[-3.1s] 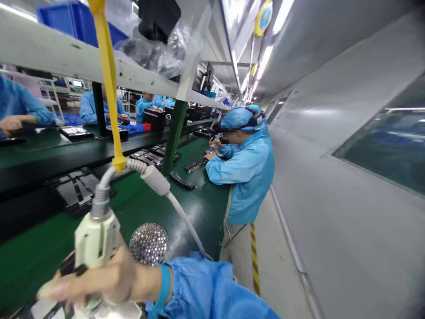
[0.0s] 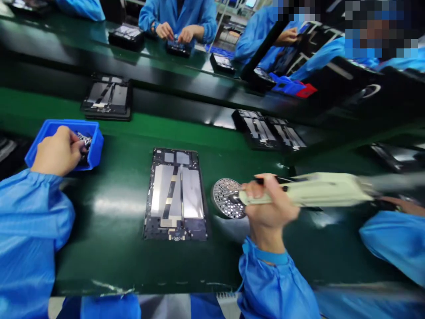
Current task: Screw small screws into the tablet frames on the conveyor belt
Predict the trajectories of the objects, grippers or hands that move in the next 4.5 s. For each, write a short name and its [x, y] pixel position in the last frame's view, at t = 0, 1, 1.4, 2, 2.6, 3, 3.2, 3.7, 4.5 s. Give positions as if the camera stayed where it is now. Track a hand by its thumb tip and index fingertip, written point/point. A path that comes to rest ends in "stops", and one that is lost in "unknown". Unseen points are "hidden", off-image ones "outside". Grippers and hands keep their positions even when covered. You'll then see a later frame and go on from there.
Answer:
cream electric screwdriver: hidden [235, 236] [384, 250] [291, 182] [291, 180] [320, 198] [308, 198] [283, 179] [174, 112]
small black flex strip: hidden hidden [187, 191] [175, 206] [182, 204] [177, 193] [158, 144] [157, 147] [159, 150]
left hand: [81, 146]/[73, 142] [166, 188]/[166, 191] [185, 202]/[185, 203] [173, 208]/[171, 199] [177, 209]/[170, 202] [174, 190]/[171, 193] [158, 149]/[154, 149] [159, 146]/[155, 150] [159, 151]/[156, 153]

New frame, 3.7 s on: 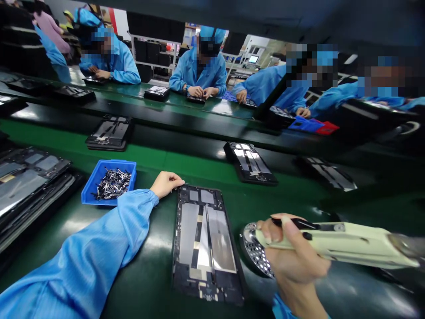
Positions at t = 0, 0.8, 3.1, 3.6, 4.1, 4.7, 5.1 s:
cream electric screwdriver: [339, 244] [207, 158] [380, 259] [353, 247] [336, 242] [358, 250] [315, 289]
open black tablet frame: [250, 162] [250, 162] [227, 150] [204, 227] stops
small black flex strip: hidden hidden hidden hidden hidden [124, 171] [162, 194]
left hand: [186, 182]/[181, 185] [184, 186]/[182, 188] [205, 146]/[196, 138] [174, 215]/[163, 198] [130, 180]/[116, 185] [122, 172]/[115, 169] [155, 192]/[158, 189]
right hand: [285, 219]/[276, 221] [184, 154]/[189, 164] [328, 234]/[320, 249] [300, 227]/[294, 236] [284, 222]/[287, 235] [303, 227]/[299, 230] [252, 267]/[244, 262]

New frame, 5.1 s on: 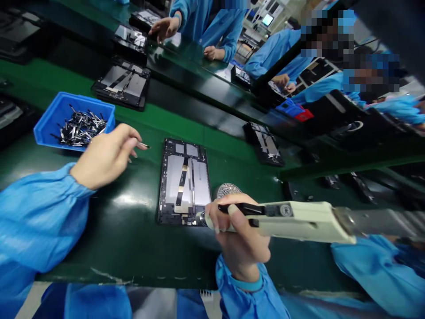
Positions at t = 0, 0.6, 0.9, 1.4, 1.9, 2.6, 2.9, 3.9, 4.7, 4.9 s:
cream electric screwdriver: [286, 221] [268, 219] [374, 234] [306, 203] [295, 197] [277, 139] [204, 102] [241, 93] [419, 209] outside
open black tablet frame: [185, 182] [185, 182] [185, 182] [185, 182] [185, 182] [185, 182] [185, 182] [185, 182] [176, 151] [175, 146]
small black flex strip: [143, 145] [205, 188] [202, 187] [204, 174] [178, 136] [167, 141] [168, 140] [164, 138] hidden hidden
left hand: [135, 141]/[139, 140] [200, 192]/[207, 193] [201, 192]/[204, 192] [205, 174]/[196, 172] [177, 138]/[173, 137] [165, 139]/[164, 141] [166, 139]/[164, 142] [167, 135]/[161, 139] unknown
right hand: [232, 207]/[223, 205] [219, 210]/[213, 212] [301, 209]/[283, 198] [271, 184]/[263, 197] [260, 183]/[257, 194] [233, 128]/[227, 140] [179, 93]/[182, 109] [202, 76]/[192, 106] unknown

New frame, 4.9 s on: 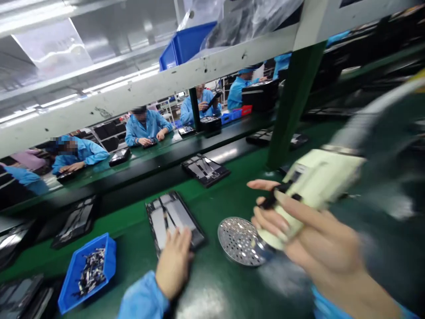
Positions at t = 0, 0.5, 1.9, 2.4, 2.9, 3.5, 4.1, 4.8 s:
cream electric screwdriver: [311, 191] [252, 199] [277, 200] [265, 206] [289, 209] [204, 266] [209, 277] [258, 205]
open black tablet frame: [173, 223] [147, 189] [126, 201] stops
open black tablet frame: [205, 168] [205, 168] [191, 173] hidden hidden [192, 264] stops
small black flex strip: hidden hidden hidden hidden hidden hidden [101, 242] [177, 233]
left hand: [182, 252]/[191, 230] [163, 206]/[165, 199] [185, 180]/[182, 187] unknown
right hand: [264, 197]/[249, 191] [222, 201]/[235, 213] [235, 200]/[236, 202] [233, 207]/[248, 210] [240, 215]/[248, 216] [187, 278]/[187, 278] [184, 290]/[193, 292] [229, 205]/[239, 215]

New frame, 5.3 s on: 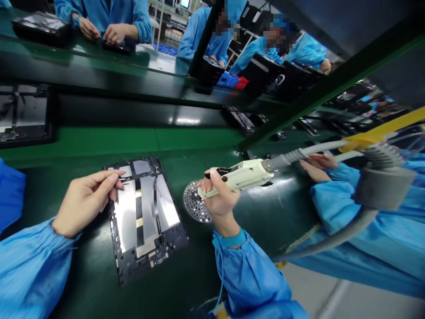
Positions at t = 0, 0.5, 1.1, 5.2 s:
small black flex strip: [125, 178] [113, 169] [112, 169] hidden
left hand: [122, 176]/[123, 176] [111, 169]/[108, 170] [108, 168]/[113, 171] unknown

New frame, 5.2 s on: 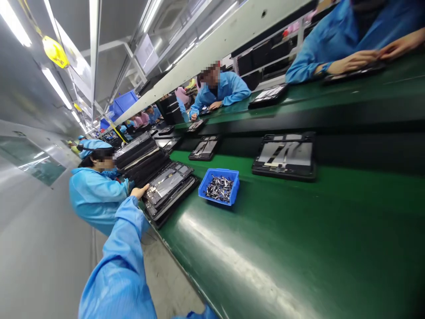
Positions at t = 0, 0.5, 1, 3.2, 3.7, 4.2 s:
open black tablet frame: [167, 183] hidden hidden [410, 300] stops

